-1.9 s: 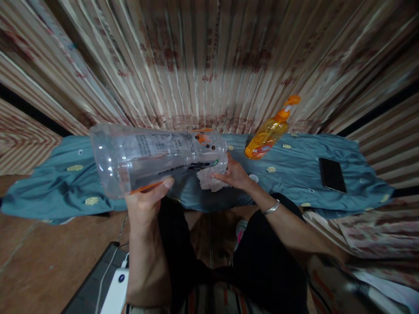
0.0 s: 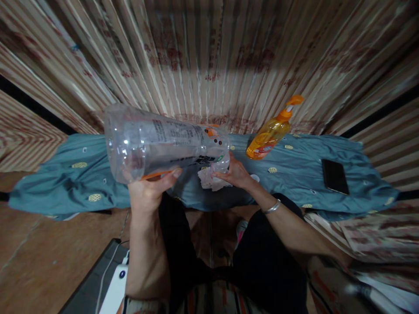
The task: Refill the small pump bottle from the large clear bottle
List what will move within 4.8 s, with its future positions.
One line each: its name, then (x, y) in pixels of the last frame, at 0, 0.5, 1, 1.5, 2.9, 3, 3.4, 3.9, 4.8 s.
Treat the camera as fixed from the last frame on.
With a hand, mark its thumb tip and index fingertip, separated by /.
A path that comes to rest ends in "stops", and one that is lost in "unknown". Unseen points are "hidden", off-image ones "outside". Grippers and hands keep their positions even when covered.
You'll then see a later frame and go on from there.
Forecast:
large clear bottle with orange label: (167, 146) (168, 144) (167, 143) hidden (171, 134) (171, 134) (171, 137) (170, 138) (167, 138)

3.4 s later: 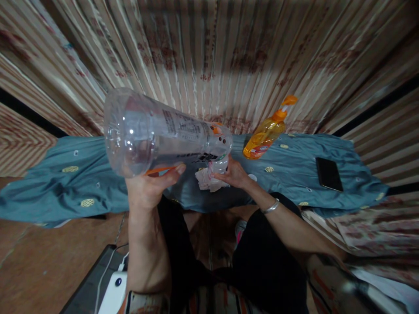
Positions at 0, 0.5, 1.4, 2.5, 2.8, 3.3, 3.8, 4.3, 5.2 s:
large clear bottle with orange label: (167, 138) (166, 139) (162, 139) (161, 136) (161, 133) (161, 133) (162, 131) (161, 129) (164, 127)
left hand: (180, 164)/(163, 155) (181, 166)/(166, 154) (178, 165)/(148, 136) (180, 167)/(118, 117) (178, 164)/(122, 120) (175, 165)/(129, 125) (176, 164)/(127, 122) (182, 162)/(130, 113) (188, 161)/(140, 109)

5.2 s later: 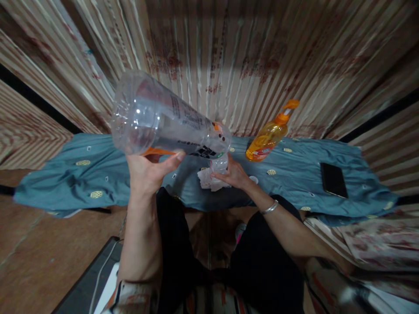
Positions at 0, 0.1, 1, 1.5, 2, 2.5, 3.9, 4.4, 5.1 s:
large clear bottle with orange label: (170, 125) (171, 124) (168, 128) (167, 135) (167, 143) (182, 151) (175, 154) stops
left hand: (190, 156)/(150, 108) (189, 154)/(151, 109) (183, 155)/(143, 111) (173, 159)/(145, 127) (166, 155)/(156, 153) (170, 155)/(176, 157) (170, 168)/(187, 162) (171, 170)/(192, 168) (218, 181)/(203, 163)
right hand: (211, 175)/(218, 152) (211, 175)/(218, 151) (212, 174)/(219, 152) (212, 175)/(218, 153) (211, 175)/(218, 150) (212, 174)/(219, 150) (212, 174)/(220, 151) (219, 173)/(230, 144) (251, 183)/(254, 173)

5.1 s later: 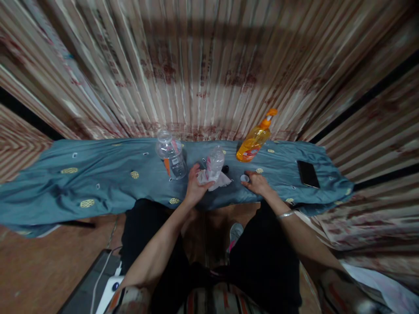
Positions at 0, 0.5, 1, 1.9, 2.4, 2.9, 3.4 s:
black bottle cap: (225, 169) (225, 169) (228, 171) (219, 152) (218, 151) stops
left hand: (214, 182)/(199, 165) (221, 182)/(203, 159) (223, 175)/(209, 154) stops
right hand: (243, 182)/(245, 173) (231, 173)/(231, 160) (227, 169)/(226, 168) (220, 155)/(220, 154) (221, 154)/(214, 150) (216, 153)/(217, 148) (215, 153)/(218, 147)

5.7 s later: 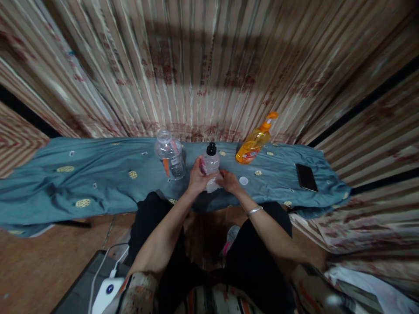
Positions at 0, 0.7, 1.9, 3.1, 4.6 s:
small clear bottle with pink label: (210, 164) (212, 166) (218, 172) (219, 175) (221, 176)
black bottle cap: (211, 149) (217, 153) (225, 158) (225, 164) (227, 165)
white tissue: (213, 182) (221, 154) (227, 163) (230, 170) (234, 163)
left hand: (217, 173)/(204, 157) (221, 178)/(208, 161) (223, 187)/(215, 167) (224, 189)/(215, 172) (226, 188)/(217, 173)
right hand: (217, 180)/(216, 177) (219, 162)/(223, 155) (217, 163)/(218, 161) (233, 158)/(220, 166) (217, 163)/(220, 163)

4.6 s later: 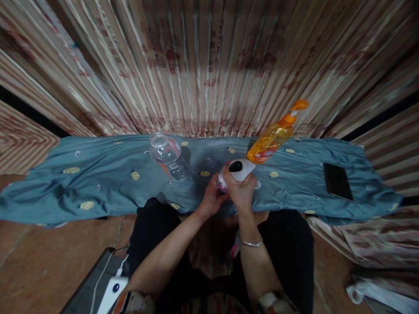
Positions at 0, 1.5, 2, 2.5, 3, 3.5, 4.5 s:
small clear bottle with pink label: (228, 179) (226, 180) (218, 178) (208, 176) (203, 170) (203, 170) (263, 170)
black bottle cap: (236, 167) (228, 166) (220, 163) (204, 154) (203, 152) (202, 150) (280, 153)
white tissue: (243, 170) hidden hidden hidden (233, 171) (226, 180) (219, 180)
left hand: (234, 193)/(224, 174) (234, 194)/(214, 165) (227, 191)/(214, 171) (219, 183)/(202, 165) (213, 178)/(196, 161) (214, 177)/(196, 160) (265, 187)/(249, 160)

